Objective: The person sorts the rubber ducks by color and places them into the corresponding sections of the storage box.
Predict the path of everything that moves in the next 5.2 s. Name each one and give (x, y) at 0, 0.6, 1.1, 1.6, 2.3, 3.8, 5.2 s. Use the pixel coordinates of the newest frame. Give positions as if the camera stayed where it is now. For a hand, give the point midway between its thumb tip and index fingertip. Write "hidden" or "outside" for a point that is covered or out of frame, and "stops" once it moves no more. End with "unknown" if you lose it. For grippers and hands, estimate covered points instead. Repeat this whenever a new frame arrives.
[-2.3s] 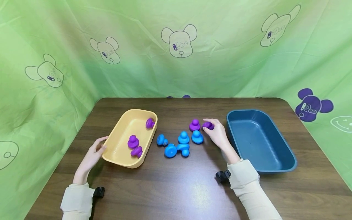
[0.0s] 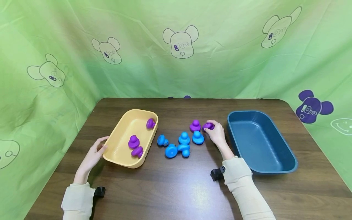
purple rubber duck: (208, 126) (209, 125) (205, 123) (202, 121) (192, 119) (166, 122) (147, 129)
right hand: (216, 125) (216, 123) (212, 121) (208, 119) (199, 118) (172, 121) (154, 129)

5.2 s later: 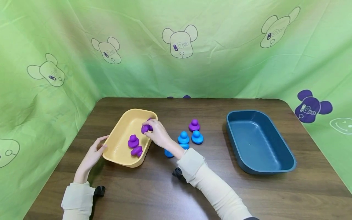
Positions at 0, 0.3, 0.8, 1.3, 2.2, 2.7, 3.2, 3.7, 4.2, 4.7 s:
right hand: (153, 128) (151, 130) (151, 133) (152, 132) (167, 126) (182, 121) (195, 118) (200, 119) (203, 120) (203, 121)

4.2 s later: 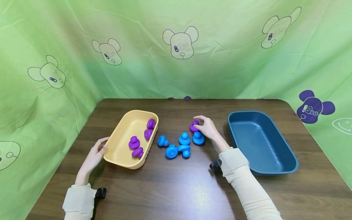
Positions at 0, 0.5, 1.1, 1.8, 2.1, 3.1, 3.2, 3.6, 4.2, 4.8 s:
purple rubber duck: (195, 126) (194, 126) (195, 126) (195, 126) (194, 126) (190, 121) (189, 121) (183, 121) (173, 121) (162, 125)
right hand: (204, 121) (204, 122) (204, 123) (203, 122) (204, 122) (199, 116) (197, 116) (191, 116) (182, 118) (170, 122)

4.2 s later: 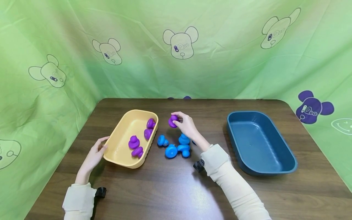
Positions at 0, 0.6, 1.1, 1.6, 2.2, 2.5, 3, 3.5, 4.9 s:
purple rubber duck: (173, 121) (162, 125) (151, 129) (142, 139) (135, 148) (134, 151) (130, 158) stops
left hand: (118, 141) (118, 141) (118, 142) (117, 142) (118, 142) (118, 142) (118, 142) (118, 141) (163, 135)
right hand: (182, 117) (169, 121) (159, 128) (148, 136) (141, 145) (140, 148) (140, 149) (154, 142) (229, 128)

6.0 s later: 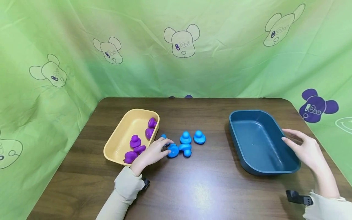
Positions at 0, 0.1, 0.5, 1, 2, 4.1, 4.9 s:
blue rubber duck: (173, 151) (173, 151) (173, 151) (173, 151) (172, 144) (222, 140) (245, 144)
left hand: (181, 147) (181, 147) (183, 149) (183, 148) (182, 141) (232, 137) (255, 141)

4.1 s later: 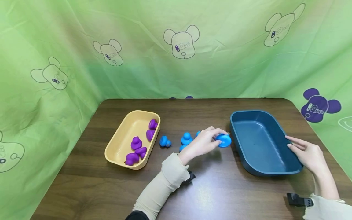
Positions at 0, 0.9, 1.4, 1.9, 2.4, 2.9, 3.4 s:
blue rubber duck: (223, 141) (246, 145) (254, 148) (258, 150) (263, 161) stops
left hand: (233, 138) (257, 142) (264, 146) (269, 149) (264, 151) (255, 151) (240, 149)

